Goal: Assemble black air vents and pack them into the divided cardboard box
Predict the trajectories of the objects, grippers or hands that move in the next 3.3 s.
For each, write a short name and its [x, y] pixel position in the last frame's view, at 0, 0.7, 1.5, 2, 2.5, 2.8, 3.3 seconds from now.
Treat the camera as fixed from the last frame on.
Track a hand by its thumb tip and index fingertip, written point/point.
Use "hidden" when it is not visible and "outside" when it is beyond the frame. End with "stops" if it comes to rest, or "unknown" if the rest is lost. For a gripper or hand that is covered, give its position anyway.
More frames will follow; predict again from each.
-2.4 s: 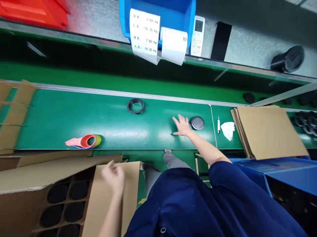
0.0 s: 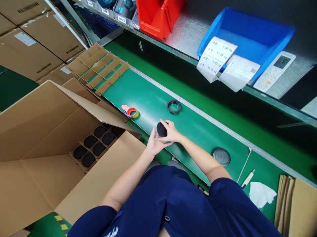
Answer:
black round air vent: [162, 130] [167, 106] [78, 154] [85, 170] [93, 170] stops
black plastic ring: [173, 107] [148, 126] [113, 152] hidden hidden hidden hidden
left hand: [155, 128]/[164, 128] [137, 151]/[140, 151] [90, 157]/[83, 148] [95, 172]/[88, 164] [102, 174]/[97, 164] [99, 171]/[92, 167] [102, 167]/[104, 169]
right hand: [159, 138]/[163, 118] [165, 109]/[171, 98] [87, 153]/[95, 145] [97, 151]/[97, 143] [107, 149]/[107, 144] [107, 148]/[107, 144] [107, 148]/[109, 146]

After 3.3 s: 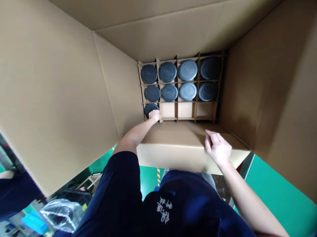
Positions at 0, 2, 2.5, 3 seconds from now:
left hand: [161, 114]/[159, 115] outside outside outside
right hand: [208, 137]/[206, 131] outside outside outside

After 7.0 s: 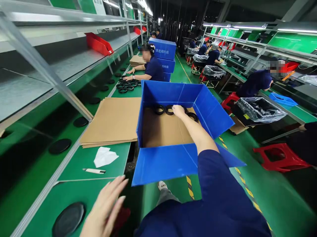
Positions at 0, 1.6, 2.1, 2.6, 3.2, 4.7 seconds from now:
bunch of black plastic rings: [176, 111] hidden hidden outside outside hidden
blue plastic box with flaps: [178, 125] [146, 161] outside stops
left hand: [131, 193]/[140, 176] [157, 189]/[164, 185] outside unknown

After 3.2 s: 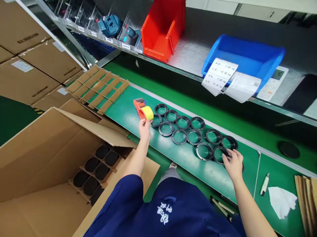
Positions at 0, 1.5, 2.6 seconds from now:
red tape dispenser: [144, 111] [262, 181] [228, 167]
bunch of black plastic rings: [217, 146] hidden [244, 157]
left hand: [150, 117]/[149, 121] [243, 179]/[254, 187] [217, 172]/[217, 167]
right hand: [224, 155]/[227, 151] [302, 213]/[262, 184] [226, 169]/[219, 161]

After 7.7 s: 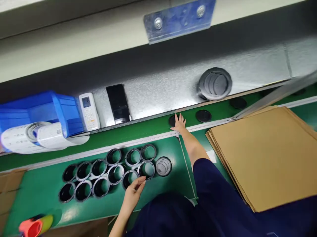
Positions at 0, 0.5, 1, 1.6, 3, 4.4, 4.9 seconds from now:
black round air vent: [174, 120] [142, 162] [100, 215] [95, 230] [137, 185] [126, 192] [126, 192]
black round air vent: [203, 116] [203, 116] [203, 116] [203, 116] [203, 116] [195, 118] [137, 177]
left hand: [146, 181]/[146, 178] [147, 183]/[134, 162] [82, 210]/[104, 188] [72, 226]/[101, 198] [129, 189]/[125, 195] [116, 205]/[114, 203] [114, 178]/[131, 172]
right hand: [172, 128]/[177, 114] [139, 168]/[144, 152] [113, 202]/[111, 194] [94, 232]/[99, 215] [134, 201]/[132, 176] [189, 117]/[189, 118] [137, 176]/[142, 171]

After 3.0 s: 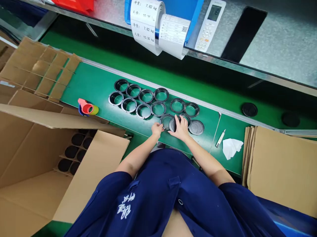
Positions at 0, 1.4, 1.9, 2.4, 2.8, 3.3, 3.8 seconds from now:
black round air vent: [175, 124] [161, 123] stops
black round air vent: [249, 109] [243, 107] [182, 118] [173, 122] [171, 122] [175, 123] [174, 129]
left hand: [164, 123]/[160, 125] [157, 126]/[153, 124] [179, 104]/[189, 109] [163, 112]/[177, 115] [159, 112]/[175, 115] [164, 112]/[180, 116] [170, 121]/[176, 126]
right hand: [169, 132]/[175, 115] [254, 100]/[250, 101] [199, 114]/[197, 114] [183, 120]/[175, 118] [190, 121]/[177, 118] [198, 122]/[182, 119] [171, 139]/[177, 119]

